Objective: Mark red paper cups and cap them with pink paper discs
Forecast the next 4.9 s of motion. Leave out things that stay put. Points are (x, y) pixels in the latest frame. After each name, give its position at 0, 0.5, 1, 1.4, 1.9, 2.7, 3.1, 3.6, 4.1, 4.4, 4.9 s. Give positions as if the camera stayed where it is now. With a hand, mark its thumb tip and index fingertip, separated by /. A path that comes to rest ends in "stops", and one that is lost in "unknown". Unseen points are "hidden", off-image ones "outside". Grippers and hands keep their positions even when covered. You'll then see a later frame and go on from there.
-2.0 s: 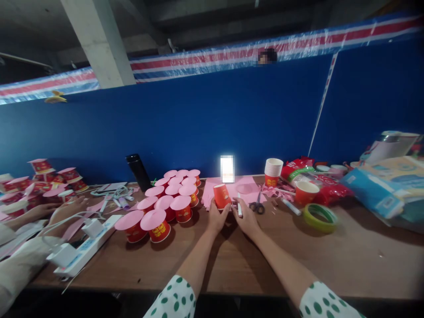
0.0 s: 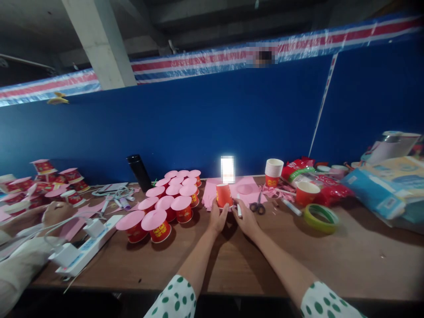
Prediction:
white marker pen: (239, 210) (244, 206) (241, 206) (242, 206) (241, 206) (247, 204) (246, 204) (245, 204) (242, 208) (238, 211) (237, 212)
left hand: (228, 204)/(223, 197) (228, 204)/(221, 197) (221, 200)/(220, 196) (226, 202)/(224, 198) (226, 202)/(225, 197) (207, 198)/(219, 196) (209, 198)/(222, 198) (207, 198)/(217, 195) (210, 196)/(221, 195) (212, 197)/(219, 195) (217, 200)/(221, 201)
right hand: (233, 207)/(231, 200) (239, 203)/(237, 194) (239, 206)/(236, 195) (233, 206)/(235, 195) (232, 207)/(234, 196) (243, 207)/(240, 196) (241, 206)/(239, 195) (241, 204)/(238, 197) (238, 206)/(236, 205) (235, 208)/(232, 209) (233, 210)/(230, 210)

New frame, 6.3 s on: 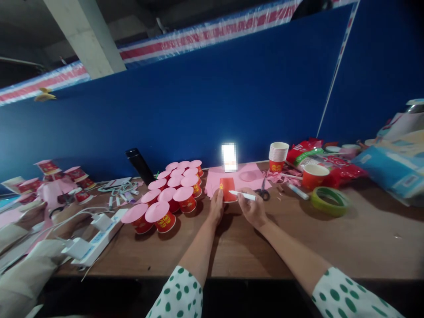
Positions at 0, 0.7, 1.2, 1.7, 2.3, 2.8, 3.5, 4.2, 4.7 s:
red paper cup: (228, 190) (229, 190) (229, 190) (229, 191) (229, 191) (229, 191) (229, 190) (229, 190) (224, 178)
white marker pen: (243, 195) (247, 192) (249, 191) (251, 190) (250, 190) (250, 190) (250, 191) (250, 190) (254, 179)
left hand: (222, 189)/(227, 190) (223, 189)/(228, 188) (223, 189)/(228, 187) (223, 189)/(228, 187) (222, 189)/(228, 186) (222, 189)/(229, 187) (222, 188)/(228, 186) (223, 189)/(229, 187) (216, 177)/(220, 173)
right hand: (239, 194)/(236, 194) (242, 191)/(240, 192) (244, 190)/(242, 192) (245, 189)/(243, 190) (246, 188)/(243, 189) (246, 189)/(243, 190) (245, 189)/(242, 191) (246, 188)/(244, 189) (250, 177)/(246, 177)

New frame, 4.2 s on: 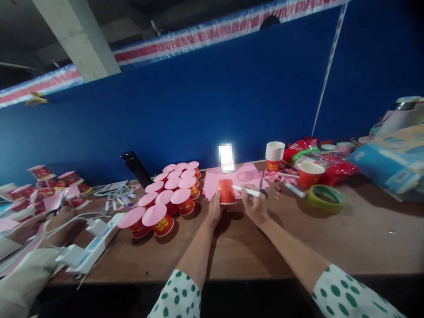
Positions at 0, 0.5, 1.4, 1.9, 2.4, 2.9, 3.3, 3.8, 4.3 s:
red paper cup: (227, 191) (221, 179) (223, 181) (225, 181) (226, 181) (225, 181) (226, 181) (228, 182) (230, 183)
white marker pen: (247, 191) (251, 179) (238, 188) (239, 185) (241, 185) (241, 185) (241, 184) (242, 183) (244, 181)
left hand: (220, 190)/(226, 188) (214, 178)/(217, 175) (216, 181)/(222, 179) (218, 180)/(225, 181) (219, 181)/(225, 182) (220, 181)/(226, 182) stops
right hand: (243, 188)/(241, 190) (247, 178)/(243, 178) (234, 187)/(229, 184) (236, 184)/(231, 183) (236, 184)/(232, 181) (236, 183)/(232, 181) (236, 183)/(232, 182) (237, 181)/(233, 181) (240, 179)/(236, 177)

